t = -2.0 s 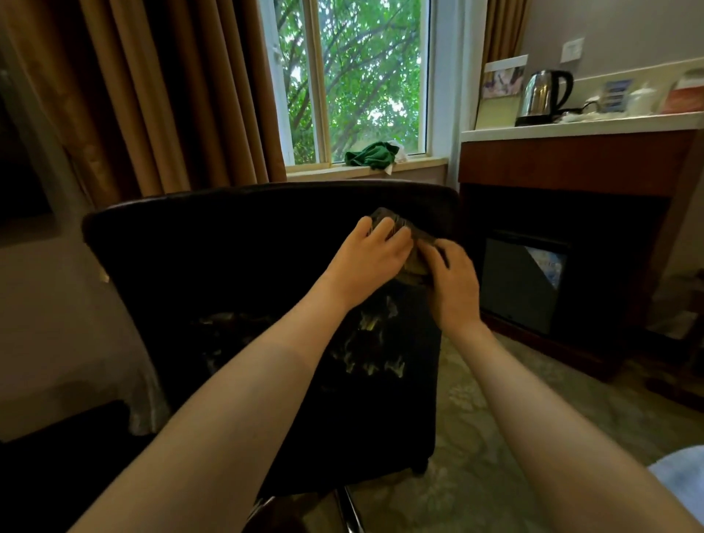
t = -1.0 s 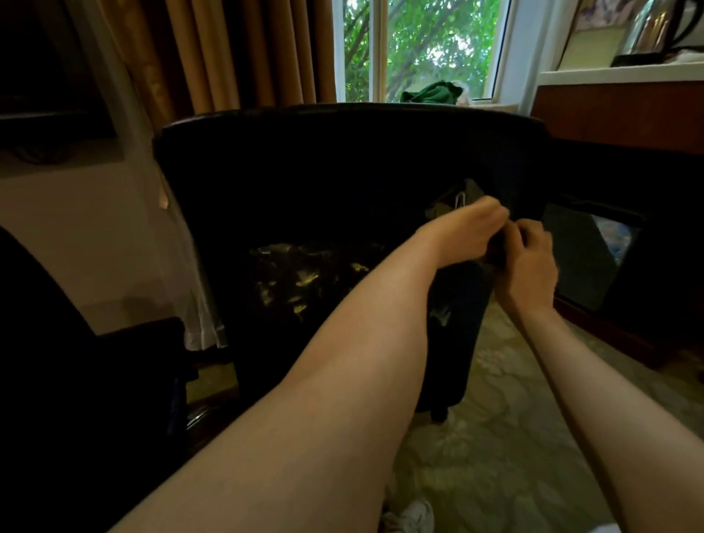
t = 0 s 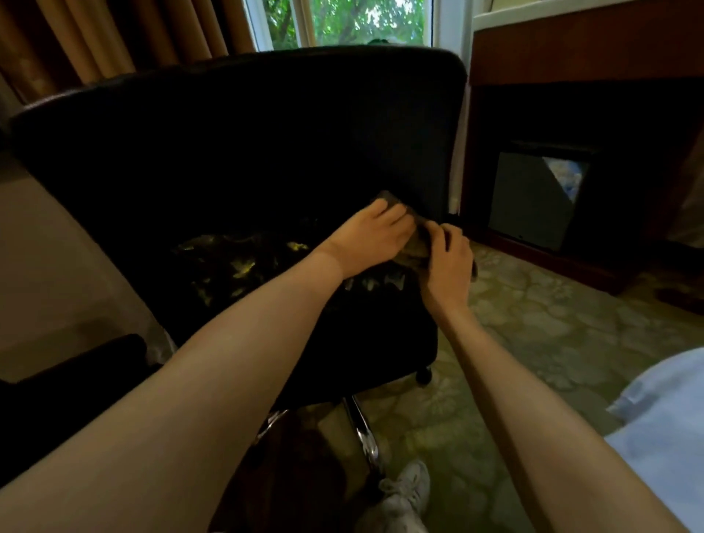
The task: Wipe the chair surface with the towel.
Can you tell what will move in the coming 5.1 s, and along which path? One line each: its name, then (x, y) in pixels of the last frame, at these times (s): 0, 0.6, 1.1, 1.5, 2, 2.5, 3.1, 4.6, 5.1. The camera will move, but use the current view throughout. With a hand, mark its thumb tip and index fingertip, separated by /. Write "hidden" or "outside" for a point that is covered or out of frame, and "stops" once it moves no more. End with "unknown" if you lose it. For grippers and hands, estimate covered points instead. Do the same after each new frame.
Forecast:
gray striped towel: (418, 242) (381, 323) (385, 226) (362, 257) (360, 314) (312, 217) (293, 295) (246, 339) (154, 276)
left hand: (372, 255)/(395, 236) (353, 321)/(378, 300) (350, 239)/(359, 230) (318, 284)/(334, 261) (335, 317)/(355, 287) (249, 249)/(278, 203) (247, 330)/(271, 289) (214, 368)/(231, 338) (112, 300)/(126, 269)
right hand: (427, 261)/(430, 226) (386, 333)/(389, 306) (404, 235)/(403, 208) (380, 259)/(373, 235) (387, 340)/(368, 301) (346, 225)/(327, 188) (325, 298)/(301, 273) (286, 353)/(261, 321) (198, 265)/(167, 253)

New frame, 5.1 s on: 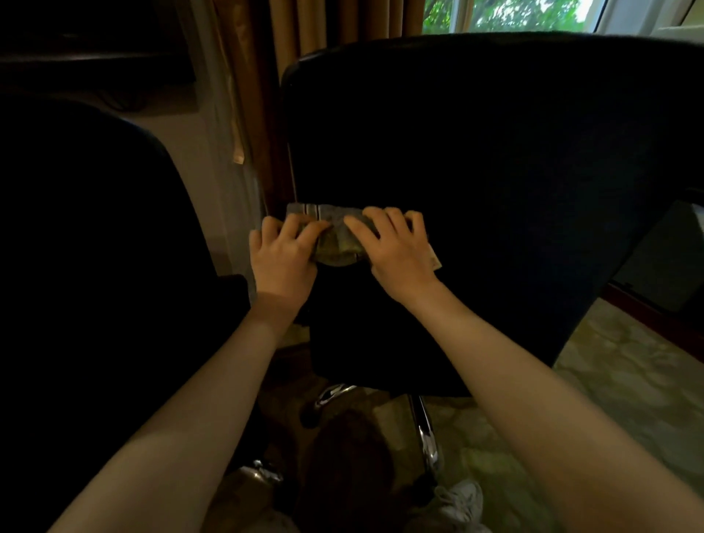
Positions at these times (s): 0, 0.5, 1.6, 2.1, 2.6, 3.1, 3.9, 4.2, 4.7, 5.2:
gray striped towel: (342, 234) (347, 293) (449, 305) (423, 389) (460, 377) (479, 352) (477, 322) (468, 376) (534, 368) (577, 305)
left hand: (302, 246)/(319, 220) (313, 310)/(327, 290) (421, 298)/(439, 287) (409, 374)/(419, 362) (452, 356)/(461, 342) (458, 320)/(480, 301) (428, 338)/(456, 322) (413, 380)/(441, 361) (505, 348)/(537, 325) (545, 289)/(587, 250)
right hand: (389, 234)/(356, 215) (382, 301)/(363, 279) (479, 323)/(463, 293) (442, 406)/(430, 378) (484, 385)/(470, 340) (511, 363)/(491, 314) (497, 349)/(493, 317) (497, 386)/(477, 351) (576, 378)/(546, 331) (646, 354)/(616, 295)

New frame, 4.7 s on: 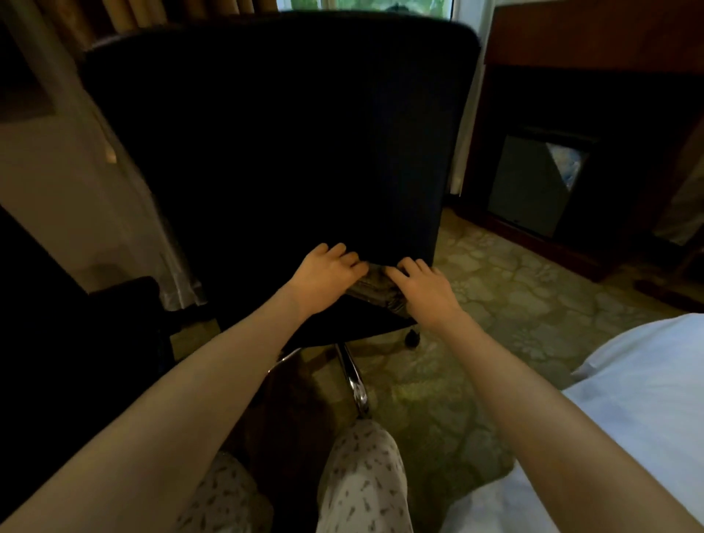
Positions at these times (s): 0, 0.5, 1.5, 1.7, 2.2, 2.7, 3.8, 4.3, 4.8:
gray striped towel: (375, 287) (364, 225) outside outside outside (292, 34) (308, 59) (300, 21) (393, 7)
stained black swivel chair: (303, 176) (303, 176) (303, 176) (303, 176) (303, 176) (303, 176) (378, 145) (404, 110) (423, 117)
left hand: (347, 275)/(370, 252) (331, 216)/(356, 180) outside outside outside/(255, 0) (260, 15)/(264, 17) outside (309, 17)/(279, 12) (420, 57)/(379, 58)
right hand: (409, 288)/(383, 257) (421, 252)/(392, 212) outside outside (290, 1)/(285, 8) (294, 37)/(295, 53) (297, 31)/(273, 60) (311, 8)/outside (403, 2)/outside

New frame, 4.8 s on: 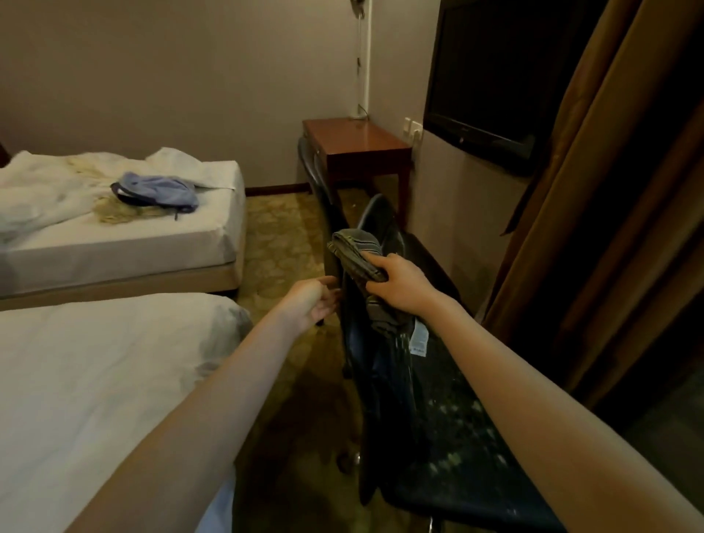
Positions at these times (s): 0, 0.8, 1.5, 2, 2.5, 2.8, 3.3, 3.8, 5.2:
gray striped towel: (370, 277) (410, 409) (402, 375) (415, 368) (429, 403) (402, 389) (421, 449) (399, 449) (385, 359)
stained black swivel chair: (412, 390) (446, 432) (468, 417) (476, 429) (470, 440) (471, 444) (466, 431) (468, 427) (466, 400)
left hand: (326, 301)/(337, 282) (330, 297)/(345, 286) (336, 319)/(363, 315) (342, 322)/(364, 327) (337, 326)/(367, 336) (335, 332)/(372, 345) (333, 332)/(368, 342) (340, 342)/(364, 347) (345, 331)/(345, 309)
right hand: (366, 280)/(359, 244) (411, 403)/(385, 370) (392, 382)/(379, 351) (410, 354)/(405, 320) (427, 400)/(412, 373) (385, 397)/(379, 357) (418, 431)/(406, 403) (384, 456)/(375, 426) (383, 342)/(377, 312)

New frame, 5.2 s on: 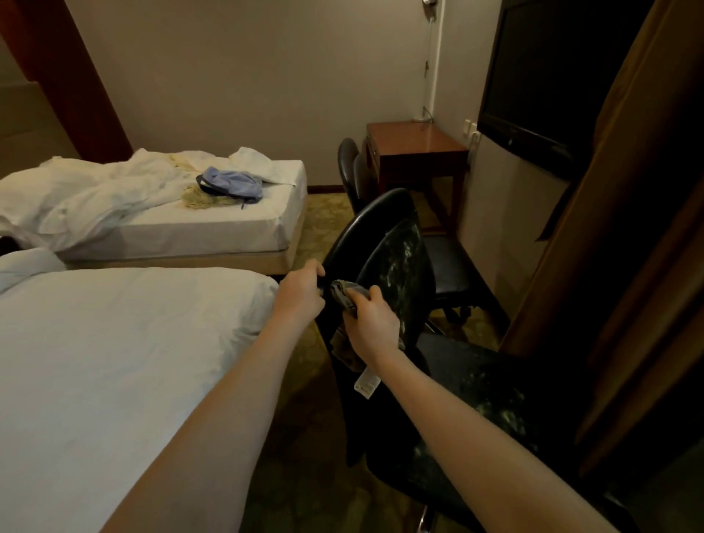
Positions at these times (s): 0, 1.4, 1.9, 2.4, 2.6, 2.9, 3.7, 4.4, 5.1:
gray striped towel: (348, 319) (420, 231) (411, 236) (436, 232) (437, 219) (432, 200) (425, 212) (426, 214) (420, 220)
stained black swivel chair: (401, 357) (394, 309) (407, 316) (408, 301) (405, 299) (409, 293) (409, 284) (412, 291) (407, 298)
left hand: (317, 291)/(321, 274) (357, 236)/(350, 227) (384, 214)/(377, 200) (377, 213)/(366, 199) (382, 211)/(370, 195) (408, 213)/(400, 183) (400, 212)/(395, 186) (398, 212)/(394, 186) (400, 218)/(392, 187)
right hand: (346, 304)/(348, 281) (396, 229)/(397, 231) (405, 247)/(399, 240) (418, 214)/(417, 216) (439, 208)/(437, 210) (433, 192)/(431, 183) (429, 209)/(425, 202) (424, 220)/(427, 204) (416, 224)/(420, 209)

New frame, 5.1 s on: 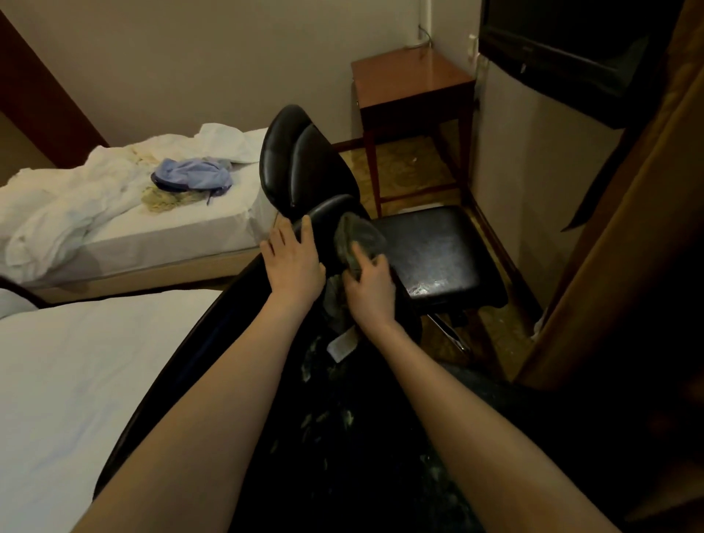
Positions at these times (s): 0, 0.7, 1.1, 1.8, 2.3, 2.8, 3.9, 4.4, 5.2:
gray striped towel: (354, 258) (380, 304) (392, 365) (364, 381) (308, 330) (324, 343) (335, 461) (271, 467) (283, 469)
stained black swivel chair: (336, 401) (327, 411) (325, 410) (318, 433) (310, 452) (304, 456) (291, 492) (295, 502) (295, 506)
left hand: (321, 260)/(302, 212) (313, 276)/(325, 261) (314, 279)/(326, 266) (276, 309)/(286, 273) (263, 326)/(274, 281) (260, 325)/(278, 288) (247, 413)/(281, 375) (241, 414)/(270, 366) (243, 423)/(271, 382)
right hand: (346, 269)/(355, 238) (374, 304)/(383, 276) (386, 368)/(385, 356) (353, 390)/(354, 359) (294, 342)/(304, 302) (319, 343)/(331, 308) (333, 458)/(345, 445) (260, 478)/(281, 429) (273, 473)/(294, 433)

